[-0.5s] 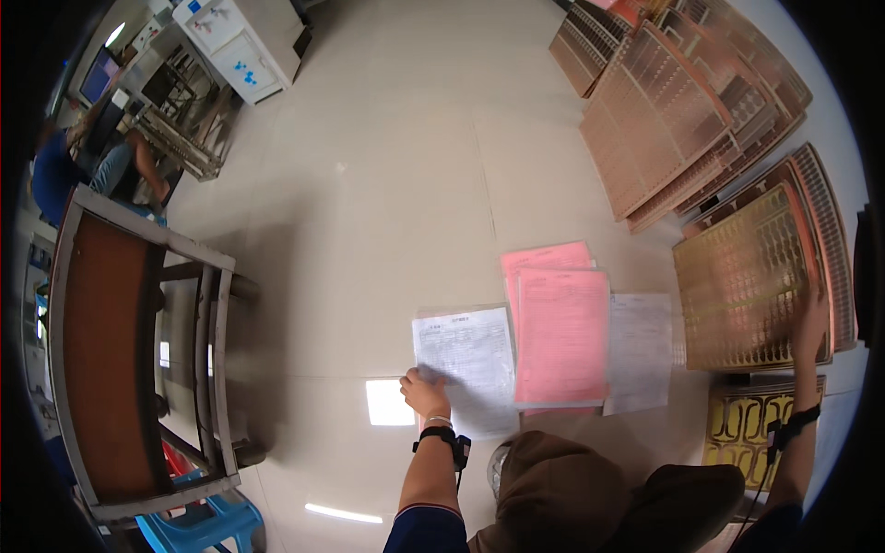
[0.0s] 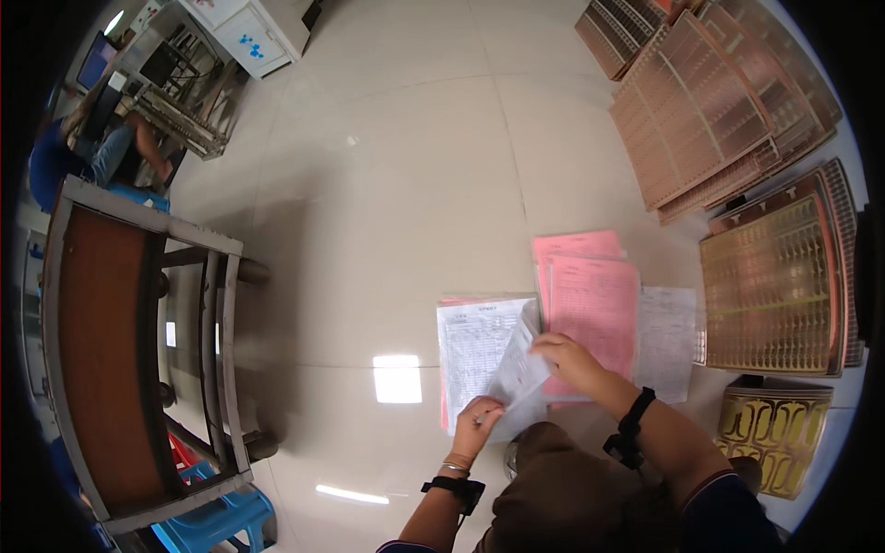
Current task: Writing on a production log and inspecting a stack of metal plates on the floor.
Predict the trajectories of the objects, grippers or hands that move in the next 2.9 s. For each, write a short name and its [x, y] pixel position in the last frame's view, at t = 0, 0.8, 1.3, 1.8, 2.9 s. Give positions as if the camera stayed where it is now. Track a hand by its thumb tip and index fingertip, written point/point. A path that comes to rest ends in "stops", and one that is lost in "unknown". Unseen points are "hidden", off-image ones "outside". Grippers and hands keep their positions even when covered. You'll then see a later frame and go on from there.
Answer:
white printed log sheet: [478, 354] [466, 364] [358, 331] [605, 177] [825, 235]
white form in clear plastic sleeve: [519, 373] [519, 384] [500, 353] stops
gold patterned metal plate: [762, 297] [762, 297] [762, 297] [762, 297] [729, 275]
left hand: [488, 405]/[492, 408] [425, 376]/[422, 381] [322, 384]/[321, 376] [556, 168]/[545, 163] unknown
right hand: [550, 363]/[532, 347] [552, 383]/[547, 377] [576, 366]/[563, 343] [810, 342]/[826, 321] [793, 363]/[799, 344]

